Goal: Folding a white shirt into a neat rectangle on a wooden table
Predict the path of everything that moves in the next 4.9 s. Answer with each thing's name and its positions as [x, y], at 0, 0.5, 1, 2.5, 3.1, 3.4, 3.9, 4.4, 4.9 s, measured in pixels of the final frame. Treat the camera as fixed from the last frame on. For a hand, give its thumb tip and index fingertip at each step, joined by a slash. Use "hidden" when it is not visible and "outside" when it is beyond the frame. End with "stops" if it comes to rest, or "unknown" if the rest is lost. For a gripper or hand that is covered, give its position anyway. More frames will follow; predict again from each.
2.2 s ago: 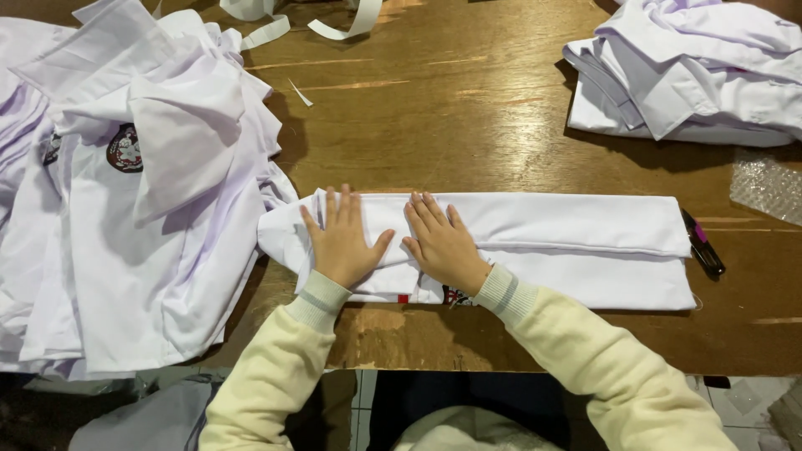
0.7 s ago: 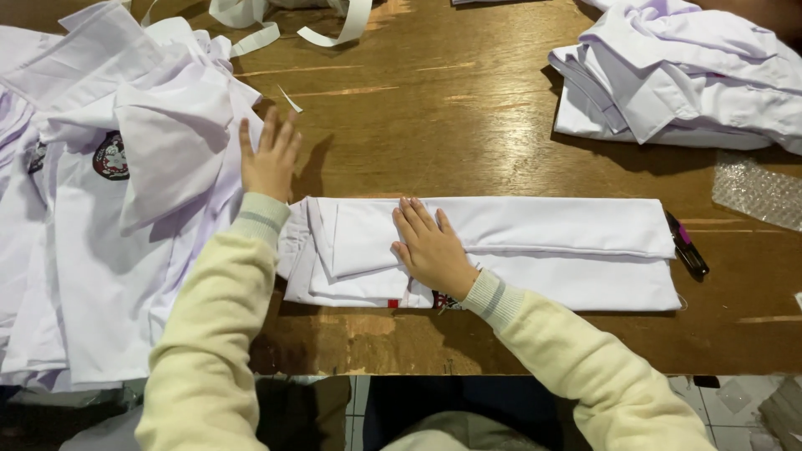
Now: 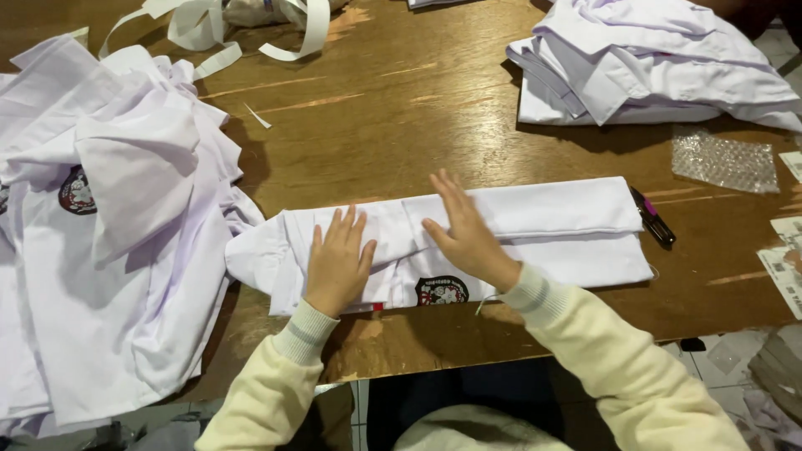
white collared shirt with crest and red tag: [445, 247] [443, 248] [439, 250] [485, 243] [478, 249] [484, 245] [488, 248] [499, 250] [501, 246]
left hand: [375, 242]/[365, 215] [367, 258]/[350, 225] [499, 326]/[493, 280] [538, 285]/[494, 238] [560, 316]/[518, 241] [558, 306]/[520, 237] [575, 296]/[546, 242] [561, 300]/[504, 243] [538, 280]/[499, 242]
right hand: [423, 223]/[430, 176] [550, 227]/[566, 202] [617, 228]/[643, 228] [686, 189]/[664, 191] [675, 233]/[639, 202] [697, 223]/[672, 195] [667, 219]/[640, 194] [677, 227]/[649, 204] [673, 226]/[644, 205]

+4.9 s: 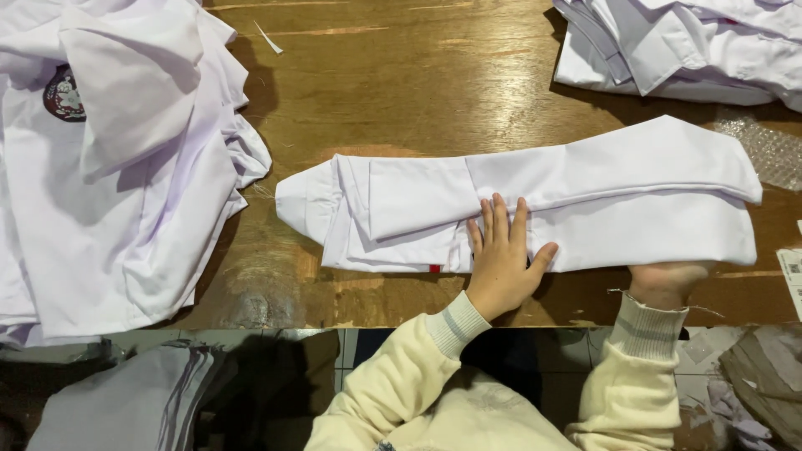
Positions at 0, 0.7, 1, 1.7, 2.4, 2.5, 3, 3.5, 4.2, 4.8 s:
white collared shirt with crest and red tag: [519, 208] [514, 209] [514, 210] [516, 196] [515, 209] [519, 209] [517, 216] [515, 219] [481, 209] [466, 208]
left hand: [556, 246]/[519, 202] [458, 269]/[460, 267] [439, 258]/[442, 254] [438, 221]/[426, 218] [437, 257]/[429, 240] [434, 256]/[430, 241] [351, 250]/[322, 210] [315, 188]/[292, 169] [279, 183]/[269, 162] [388, 253]/[386, 206]
right hand: [706, 207]/[680, 181] [704, 204]/[678, 178] [704, 207]/[678, 181] [700, 184]/[672, 162] [696, 209]/[667, 185] [699, 212]/[669, 189] outside/[723, 228] [728, 212]/[721, 226] [664, 205]/[687, 194] [624, 211]/[657, 180]

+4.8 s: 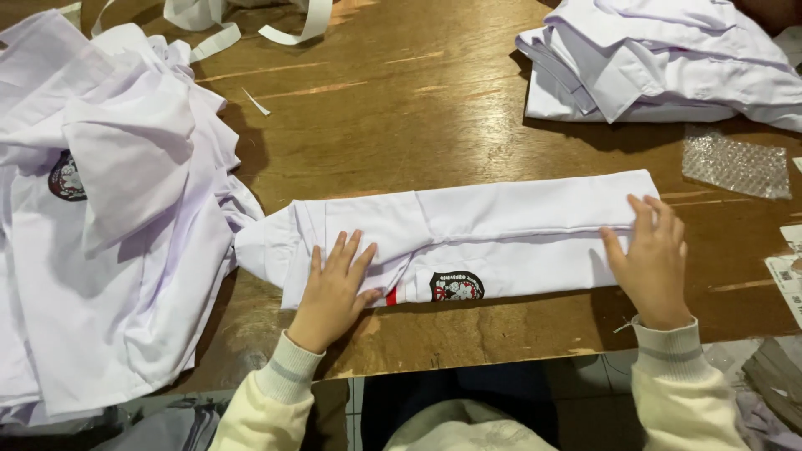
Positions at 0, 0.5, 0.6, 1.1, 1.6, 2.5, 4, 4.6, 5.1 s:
white collared shirt with crest and red tag: [451, 242] [451, 241] [449, 240] [455, 240] [461, 240] [480, 236] [354, 247] [367, 246] [363, 246]
left hand: [380, 292]/[373, 246] [394, 306]/[405, 269] [397, 304]/[408, 270] [510, 266]/[479, 222] [523, 264]/[477, 220] [551, 302]/[501, 224] [460, 257]/[446, 247] [288, 224]/[271, 233] [284, 219]/[263, 219]
right hand: [603, 231]/[630, 199] [581, 244]/[600, 208] [618, 236]/[650, 217] [644, 214]/[660, 228] [658, 210]/[655, 214] [685, 191]/[686, 164] [352, 191]/[337, 163] [430, 187]/[421, 176] [433, 193]/[444, 190]

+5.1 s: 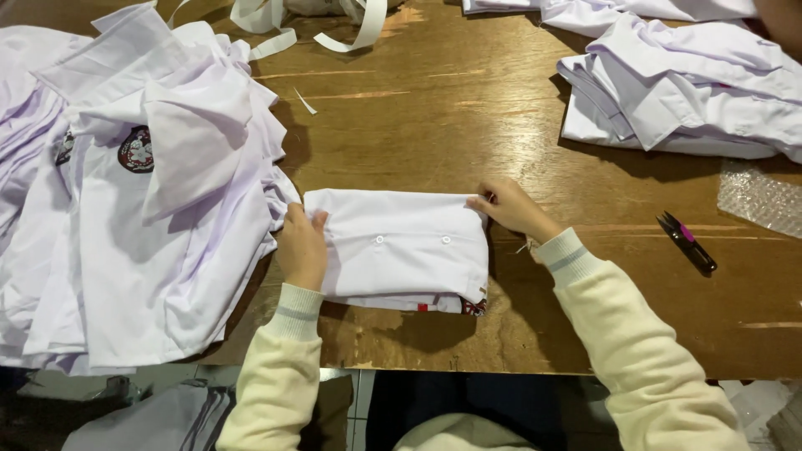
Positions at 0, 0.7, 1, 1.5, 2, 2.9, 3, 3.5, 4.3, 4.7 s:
white collared shirt with crest and red tag: [393, 248] [396, 251] [399, 252] [396, 250] [397, 252] [397, 252] [397, 251] [397, 253] [399, 252] [410, 247]
left hand: [323, 214]/[304, 213] [322, 227]/[306, 231] [321, 232]/[307, 234] [321, 192]/[305, 202] [316, 200]/[307, 207] [375, 241]/[353, 211] [371, 240]/[351, 212] [482, 191]/[463, 199] [495, 196]/[484, 203] [510, 180]/[492, 175]
right hand: [467, 204]/[477, 202] [489, 308]/[467, 272] [504, 310]/[473, 279] [439, 260]/[462, 217] [428, 270]/[454, 220] [442, 299]/[452, 249] [472, 275]/[471, 233] [478, 320]/[486, 293] [482, 314]/[483, 298] [506, 274]/[529, 242]

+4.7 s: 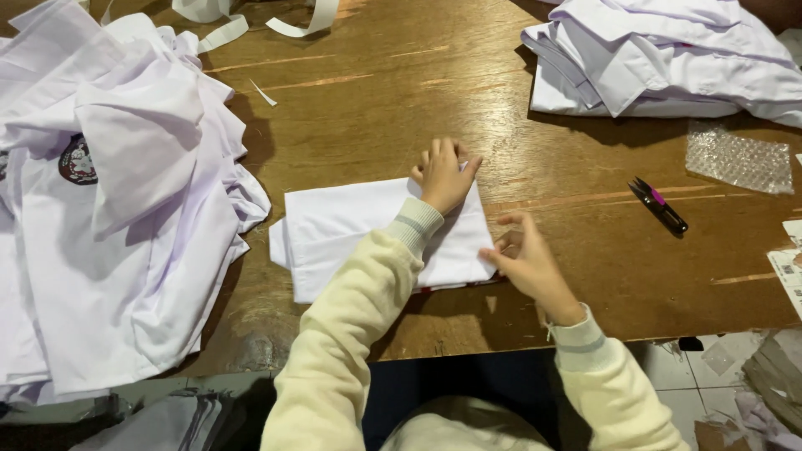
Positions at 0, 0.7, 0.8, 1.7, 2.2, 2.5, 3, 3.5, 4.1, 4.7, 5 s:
white collared shirt with crest and red tag: [383, 236] [410, 231] [409, 232] [421, 235] [419, 225] [421, 166] [453, 224] stops
left hand: [479, 158]/[461, 154] [422, 217]/[382, 191] [419, 218]/[378, 192] [329, 223]/[282, 198] [402, 272]/[405, 258] [357, 196]/[407, 196] [363, 163]/[392, 171] [398, 205]/[379, 177] [440, 216]/[431, 185] [441, 217]/[432, 185] [414, 185]/[409, 162]
right hand: [481, 254]/[502, 220] [448, 208]/[453, 176] [447, 209]/[453, 176] [492, 174]/[509, 157] [482, 191]/[486, 181] [472, 154]/[482, 132] [457, 292]/[437, 277] [474, 346]/[466, 280] [456, 187]/[450, 185] [471, 130]/[474, 111] [473, 130]/[475, 123]

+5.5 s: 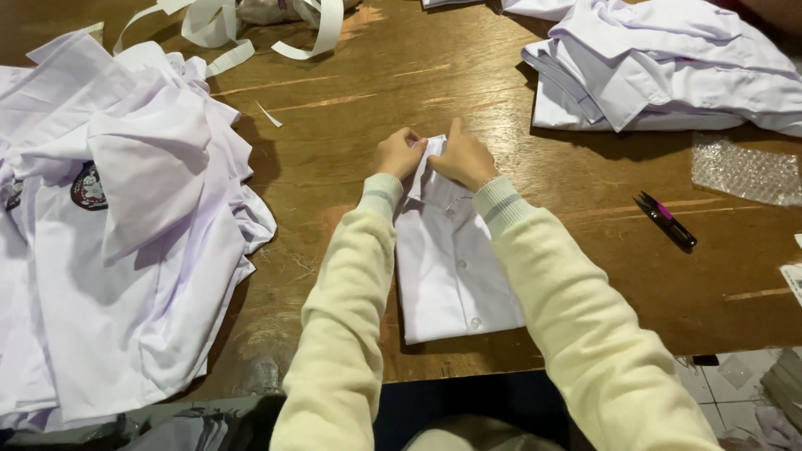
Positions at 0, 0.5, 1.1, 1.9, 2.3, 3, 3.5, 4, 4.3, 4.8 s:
left hand: [427, 141]/[419, 142] [416, 142]/[399, 140] [407, 156]/[411, 143] [422, 193]/[429, 172] [414, 191]/[413, 197] [400, 165]/[398, 174] [394, 169]/[394, 172] [411, 153]/[397, 155] [404, 136]/[401, 150] [401, 144]/[410, 160]
right hand: [424, 158]/[451, 137] [453, 141]/[466, 138] [463, 148]/[458, 136] [463, 168]/[462, 168] [462, 157]/[464, 153] [450, 148]/[460, 144] [443, 148]/[452, 146] [444, 143]/[449, 142] [444, 143]/[451, 145] [451, 142]/[452, 144]

